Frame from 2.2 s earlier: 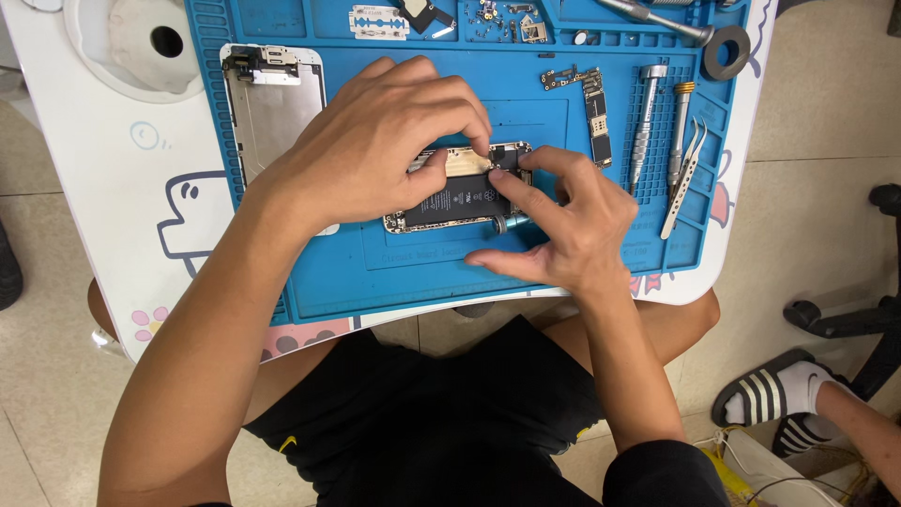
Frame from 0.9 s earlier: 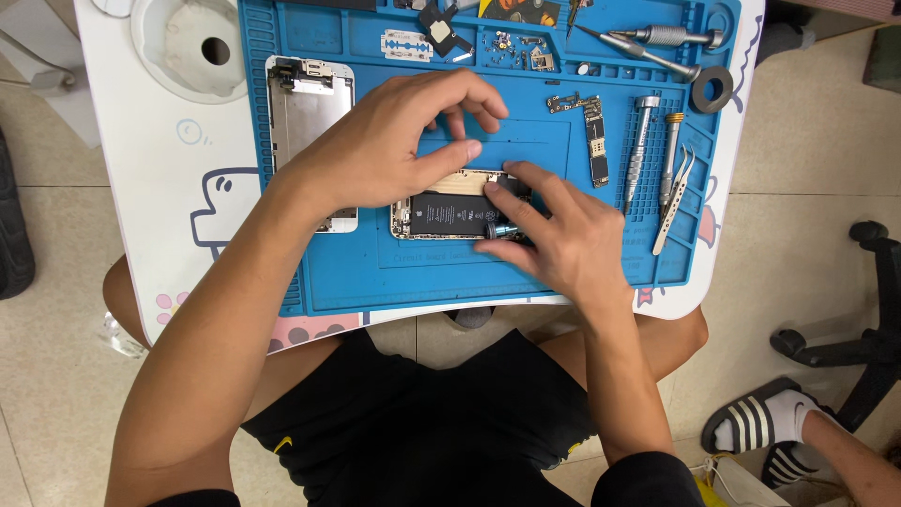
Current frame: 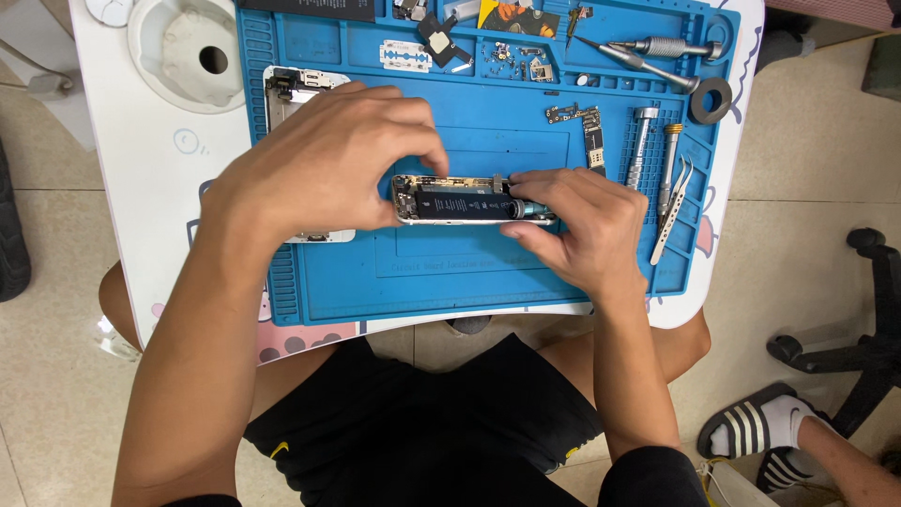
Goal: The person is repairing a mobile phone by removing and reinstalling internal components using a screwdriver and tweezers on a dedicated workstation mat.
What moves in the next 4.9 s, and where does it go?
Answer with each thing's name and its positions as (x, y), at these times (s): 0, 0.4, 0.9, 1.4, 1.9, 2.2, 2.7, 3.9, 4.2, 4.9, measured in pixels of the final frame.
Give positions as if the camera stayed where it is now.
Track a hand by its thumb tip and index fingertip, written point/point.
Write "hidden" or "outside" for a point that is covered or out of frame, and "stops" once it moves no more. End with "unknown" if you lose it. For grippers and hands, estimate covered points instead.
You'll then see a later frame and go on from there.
open phone housing with black battery: (472, 200) (474, 195) (470, 201) (472, 198) (467, 211) (470, 218) (459, 227) stops
teal precision screwdriver: (538, 211) (640, 116) (556, 118) (541, 115) (487, 147) (489, 151) (479, 167) (470, 169) (471, 165) (461, 183)
left hand: (396, 214)/(436, 180) (389, 182)/(439, 180) (396, 169)/(422, 179) (402, 167)/(424, 174) (429, 191)/(421, 180) (428, 184)/(439, 184) (409, 187)/(431, 187) (410, 182)/(420, 184) (409, 176)/(425, 184) (415, 179)/(406, 179)
right hand: (501, 226)/(514, 193) (650, 119)/(612, 81) (555, 131)/(604, 99) (543, 121)/(591, 97) (490, 168)/(535, 141) (494, 164)/(530, 147) (478, 180)/(507, 161) (486, 180)/(492, 173) (479, 185)/(491, 169) (472, 203)/(466, 188)

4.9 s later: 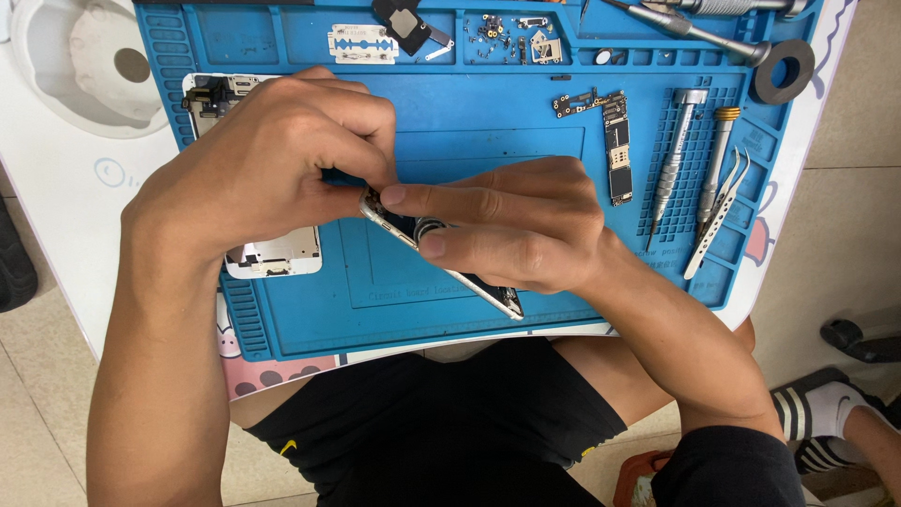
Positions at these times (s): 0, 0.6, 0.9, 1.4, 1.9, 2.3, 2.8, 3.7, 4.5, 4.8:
teal precision screwdriver: (427, 231) (410, 212) (405, 218) (398, 202) (434, 180) (402, 213) (420, 213) hidden hidden hidden
left hand: (390, 199)/(376, 204) (387, 206)/(385, 206) (391, 207)/(384, 205) (392, 192)/(356, 198) (392, 212)/(402, 209) (388, 200)/(384, 205) (384, 201)/(387, 204) (378, 178)/(342, 207) (399, 188)/(366, 203) (393, 194)/(362, 205)
right hand: (442, 254)/(431, 240) (398, 231)/(422, 223) (399, 237)/(421, 233) (406, 219)/(403, 215) (411, 214)/(455, 190) (401, 248)/(408, 225) (393, 254)/(420, 214) (398, 239)/(355, 238) (408, 225)/(378, 234) (412, 221)/(399, 213)

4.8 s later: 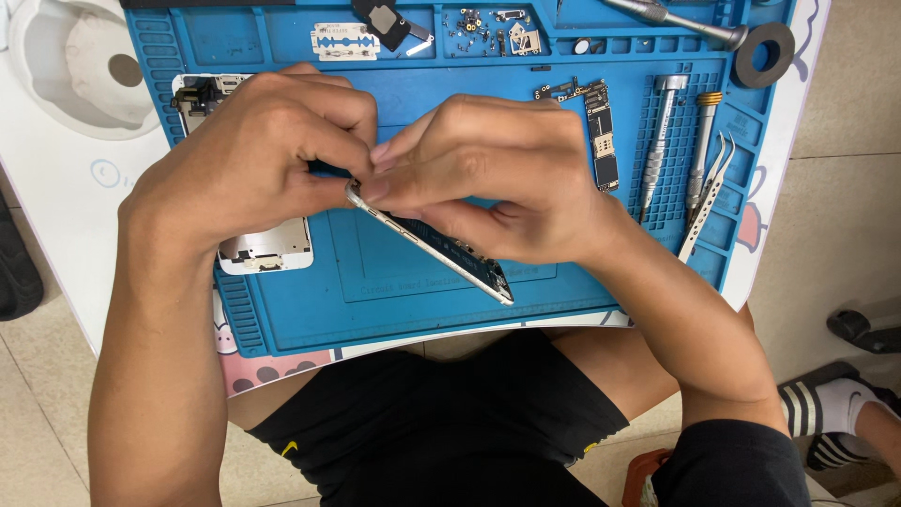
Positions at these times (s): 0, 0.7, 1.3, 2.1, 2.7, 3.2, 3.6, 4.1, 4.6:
open phone housing with black battery: (431, 241) (430, 243) (430, 243) (430, 238) (432, 239) (432, 238) (445, 235) (453, 226) (453, 223)
teal precision screwdriver: hidden (382, 179) hidden hidden (408, 160) (456, 97) (551, 0) (530, 26) (545, 12)
left hand: (382, 186)/(352, 197) (370, 180)/(360, 198) (384, 184)/(358, 195) (384, 189)/(369, 195) (376, 198)/(391, 194) (371, 209)/(395, 198) (390, 209)/(404, 201) (398, 209)/(398, 201) (398, 212)/(406, 202)
right hand: (394, 203)/(381, 196) (381, 207)/(367, 208) (389, 202)/(374, 202) (410, 176)/(380, 183) (391, 183)/(401, 141) (447, 103)/(495, 15) (562, 1)/outside (522, 32)/outside (567, 1)/outside

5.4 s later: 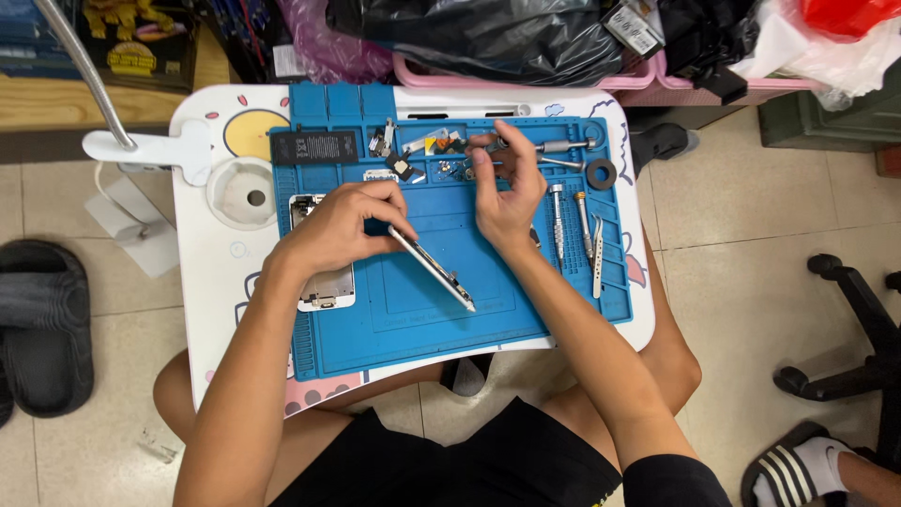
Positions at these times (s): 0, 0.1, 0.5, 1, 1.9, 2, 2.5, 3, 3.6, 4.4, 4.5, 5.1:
teal precision screwdriver: (481, 155) (486, 155) (492, 159) (492, 153) (496, 155) (495, 156) (495, 156) (497, 156) (505, 158) (510, 160) (512, 158) (470, 178)
left hand: (413, 249)/(416, 242) (412, 249)/(416, 240) (407, 239)/(426, 229) (399, 223)/(432, 239) (435, 174)/(439, 171) (438, 176)/(441, 173) (442, 178)/(440, 177) (403, 198)/(400, 199) (404, 203)/(399, 205) (417, 223)/(413, 218) (415, 218)/(411, 218) (413, 209)/(410, 211)
right hand: (481, 152)/(498, 122) (482, 152)/(498, 122) (487, 153)/(500, 125) (491, 152)/(508, 123) (506, 148)/(526, 125) (506, 148)/(526, 126) (505, 148)/(525, 125) (500, 153)/(515, 131) (506, 155)/(517, 132) (514, 153)/(529, 129) (512, 152)/(528, 129) (481, 173)/(489, 155)

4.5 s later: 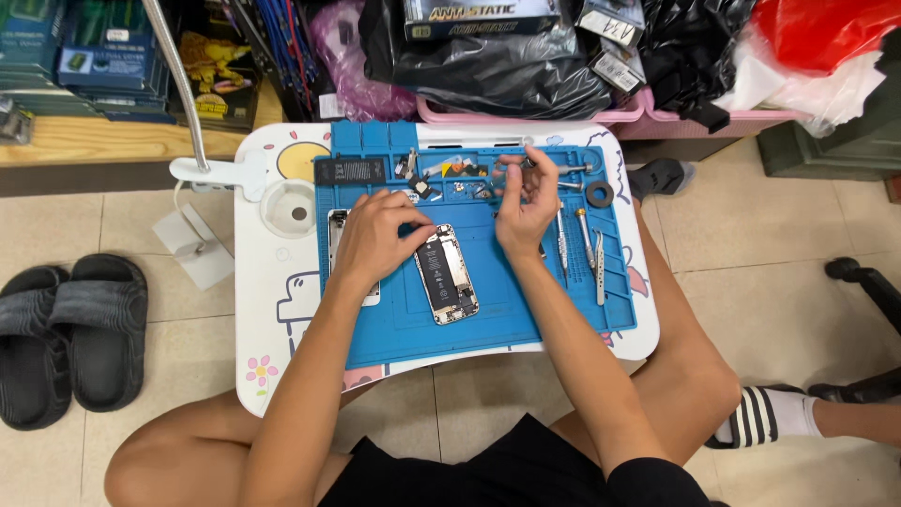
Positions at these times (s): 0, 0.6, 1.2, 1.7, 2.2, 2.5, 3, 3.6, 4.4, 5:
open phone housing with black battery: (445, 275) (445, 275) (444, 270) (436, 255) (435, 262) (437, 262) (438, 266) stops
teal precision screwdriver: (514, 173) (477, 190) (490, 187) (493, 180) (499, 183) (498, 184) (495, 190) stops
left hand: (431, 227)/(428, 226) (430, 219)/(427, 220) (426, 220)/(423, 223) (418, 208)/(421, 204) (410, 218)/(421, 224) (410, 229)/(421, 228) (417, 233)/(425, 233) (420, 231)/(424, 231) (421, 235)/(425, 238) (425, 234)/(428, 239)
right hand: (514, 168)/(526, 148) (487, 185)/(493, 170) (492, 192)/(498, 176) (496, 182)/(483, 175) (500, 178)/(484, 171) (502, 178)/(485, 171) (498, 184)/(485, 176) (489, 185)/(476, 177) stops

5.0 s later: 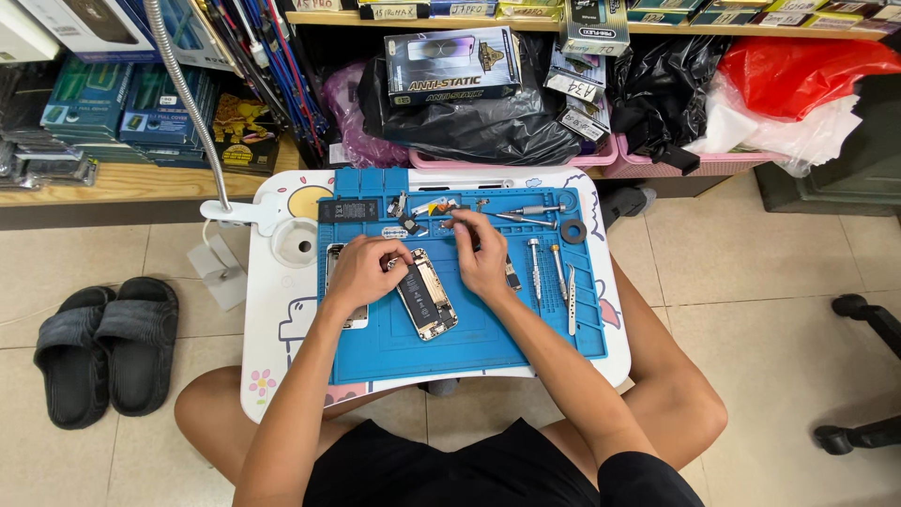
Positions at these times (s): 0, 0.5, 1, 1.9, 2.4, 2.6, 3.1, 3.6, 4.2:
open phone housing with black battery: (422, 294) (424, 297) (421, 296) (424, 299) (429, 295) (431, 294) (423, 298) (429, 303) (415, 314)
teal precision screwdriver: (459, 225) (458, 230) (464, 223) (468, 239) (459, 246) (451, 246) stops
left hand: (404, 263)/(407, 267) (403, 266)/(407, 269) (401, 265)/(405, 267) (410, 306)/(418, 262) (414, 289)/(411, 278) (414, 285)/(412, 271) (415, 288)/(412, 277) (410, 295)/(413, 283) (420, 294)/(409, 284)
right hand: (461, 220)/(451, 212) (461, 223)/(449, 215) (468, 217)/(457, 209) (473, 215)/(468, 207) (467, 222)/(467, 211) (453, 233)/(459, 218) stops

